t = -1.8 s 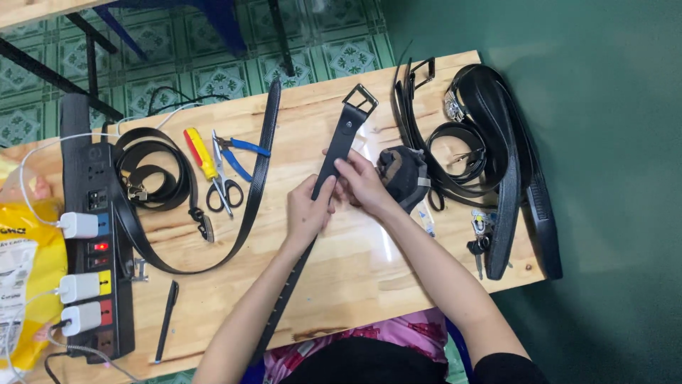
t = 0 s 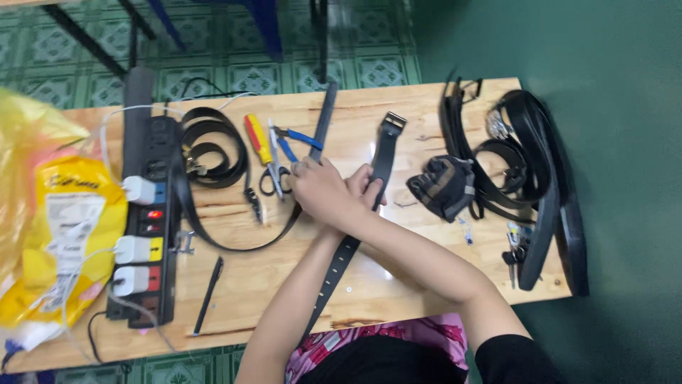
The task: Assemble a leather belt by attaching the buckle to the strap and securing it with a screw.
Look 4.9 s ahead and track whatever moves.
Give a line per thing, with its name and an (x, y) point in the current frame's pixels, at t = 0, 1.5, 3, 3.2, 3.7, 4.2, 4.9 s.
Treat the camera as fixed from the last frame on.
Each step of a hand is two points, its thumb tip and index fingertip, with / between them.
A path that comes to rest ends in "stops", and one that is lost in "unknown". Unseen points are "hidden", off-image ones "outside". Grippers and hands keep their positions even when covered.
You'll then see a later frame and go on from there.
black perforated belt with buckle: (347, 250) (338, 258) (351, 239) (351, 239) (353, 241) (348, 237) (340, 233)
black-handled scissors: (274, 171) (450, 113) (389, 138) (391, 141) (399, 167) (423, 203) (380, 178)
left hand: (379, 179)/(379, 183) (374, 187)/(372, 193) (358, 161)/(370, 170) (359, 163)/(370, 172) (377, 173)/(384, 184) (374, 178)/(363, 148) (367, 173)/(364, 154)
right hand: (299, 188)/(298, 187) (470, 134)/(470, 119) (416, 153)/(420, 139) (425, 149)/(430, 134) (413, 155)/(405, 152) (408, 188)/(403, 178) (384, 182)/(382, 165)

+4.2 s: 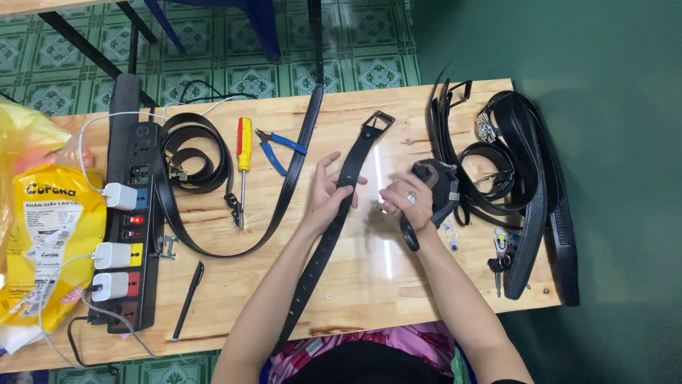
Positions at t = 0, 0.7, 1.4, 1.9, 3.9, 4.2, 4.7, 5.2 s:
black perforated belt with buckle: (325, 247) (317, 243) (316, 244) (315, 244) (303, 256) (294, 259) (312, 250) (318, 233)
black-handled scissors: (401, 213) (358, 187) (359, 193) (359, 193) (267, 206) (270, 153) (291, 202) (283, 252)
left hand: (352, 187)/(341, 157) (346, 182)/(343, 162) (333, 178)/(342, 165) (334, 176)/(343, 162) (287, 185)/(270, 168) (261, 158)/(261, 157) (330, 183)/(325, 157) (346, 174)/(344, 167)
right hand: (381, 200)/(377, 188) (358, 192)/(356, 175) (360, 199)/(348, 173) (363, 199)/(348, 173) (270, 205)/(257, 195) (252, 154)/(250, 137) (273, 192)/(288, 185) (270, 261)/(287, 264)

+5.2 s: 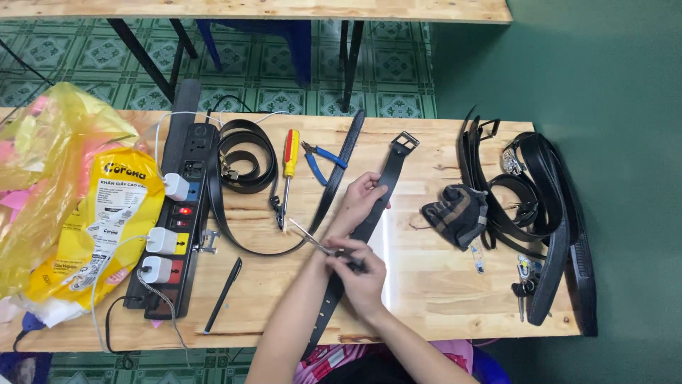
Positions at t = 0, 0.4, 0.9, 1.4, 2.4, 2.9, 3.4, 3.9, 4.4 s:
black perforated belt with buckle: (355, 241) (351, 251) (346, 266) (344, 269) (355, 253) (355, 251) (354, 251) (363, 244) (366, 239)
black-handled scissors: (329, 252) (332, 261) (339, 206) (323, 174) (310, 178) stops
dark striped cloth: (456, 214) (456, 214) (456, 214) (456, 214) (456, 214) (449, 208) (392, 182) (409, 192) (398, 209)
right hand: (323, 255)/(340, 260) (339, 276)/(348, 283) (335, 234)/(343, 228) (305, 200)/(313, 203) (403, 202)/(409, 192) (443, 221)/(442, 202) (390, 193)/(406, 164) (417, 183)/(435, 170) (403, 193)/(405, 177)

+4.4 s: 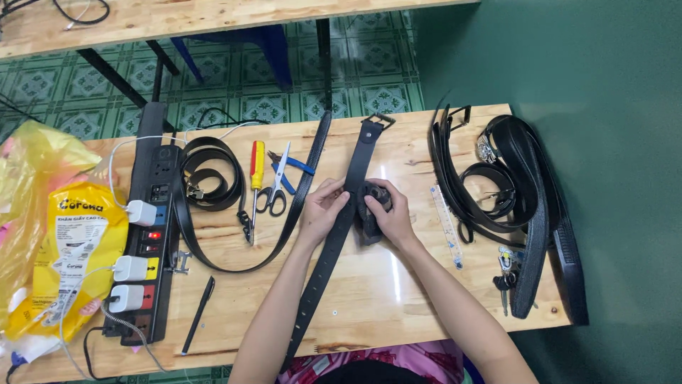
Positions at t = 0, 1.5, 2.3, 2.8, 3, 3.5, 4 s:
black perforated belt with buckle: (331, 247) (344, 254) (344, 257) (344, 258) (345, 256) (354, 259) (349, 258)
dark striped cloth: (372, 210) (391, 198) (383, 206) (381, 207) (378, 212) (396, 198) (383, 209)
left hand: (348, 193)/(346, 176) (361, 221)/(365, 190) (362, 214)/(360, 194) (358, 217)/(357, 191) (358, 213)/(355, 187) (366, 226)/(371, 201) (364, 213)/(364, 190)
right hand: (365, 196)/(366, 180) (392, 181)/(399, 177) (379, 189)/(392, 172) (375, 195)/(391, 170) (368, 200)/(385, 171) (398, 181)/(416, 166) (374, 194)/(385, 180)

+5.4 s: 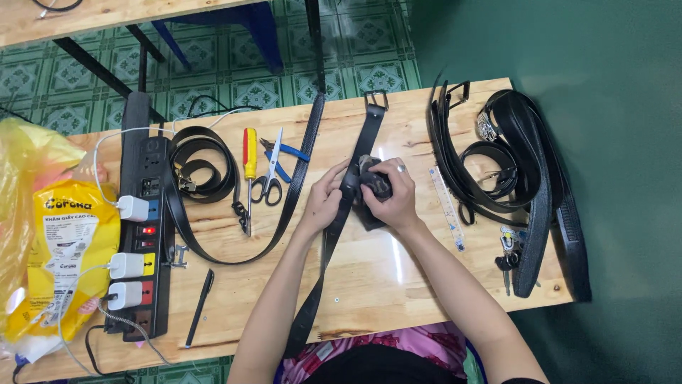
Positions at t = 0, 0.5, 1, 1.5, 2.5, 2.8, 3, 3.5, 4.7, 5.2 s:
black perforated belt with buckle: (330, 239) (336, 239) (327, 238) (320, 250) (287, 256) (280, 268) (297, 271) (315, 255) (329, 240) (327, 248)
dark striped cloth: (372, 190) (374, 198) (379, 196) (377, 203) (374, 202) (373, 200) (374, 202) (371, 204) (403, 175) (378, 164)
left hand: (338, 196)/(350, 161) (340, 202)/(349, 158) (351, 210)/(357, 188) (296, 311)/(315, 315) (192, 383)/(197, 360) unknown
right hand: (363, 181)/(371, 171) (364, 183)/(375, 153) (372, 178)/(371, 148) (373, 186)/(369, 170) (369, 187)/(367, 173) (368, 185)/(368, 171) (367, 185)/(367, 172) (361, 188)/(360, 175) (420, 161)/(421, 154) (373, 163)/(387, 146)

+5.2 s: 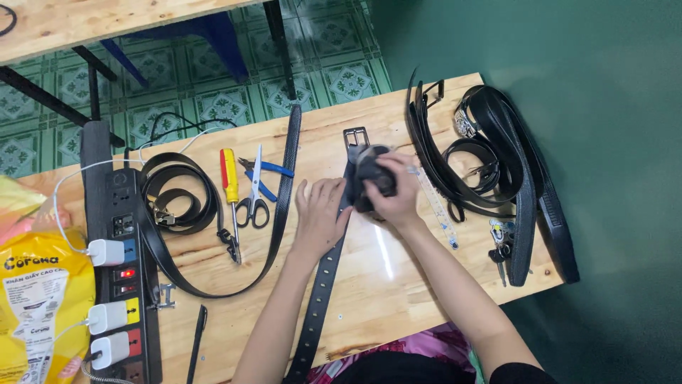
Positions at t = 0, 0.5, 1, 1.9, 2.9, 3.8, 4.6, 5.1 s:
black perforated belt with buckle: (326, 269) (326, 271) (325, 271) (335, 263) (328, 246) (330, 245) (330, 249) (328, 252)
dark striped cloth: (371, 179) (354, 162) (352, 175) (386, 183) (371, 161) (372, 166) stops
left hand: (351, 209)/(345, 180) (355, 212)/(333, 168) (354, 212)/(333, 169) (370, 175)/(340, 143) (349, 158)/(334, 145) (343, 154)/(339, 147) stops
right hand: (365, 179)/(378, 161) (352, 174)/(349, 153) (352, 190)/(344, 172) (384, 170)/(395, 159) (368, 149)/(363, 138) (361, 151)/(365, 138) (360, 156)/(379, 147) (362, 158)/(381, 151)

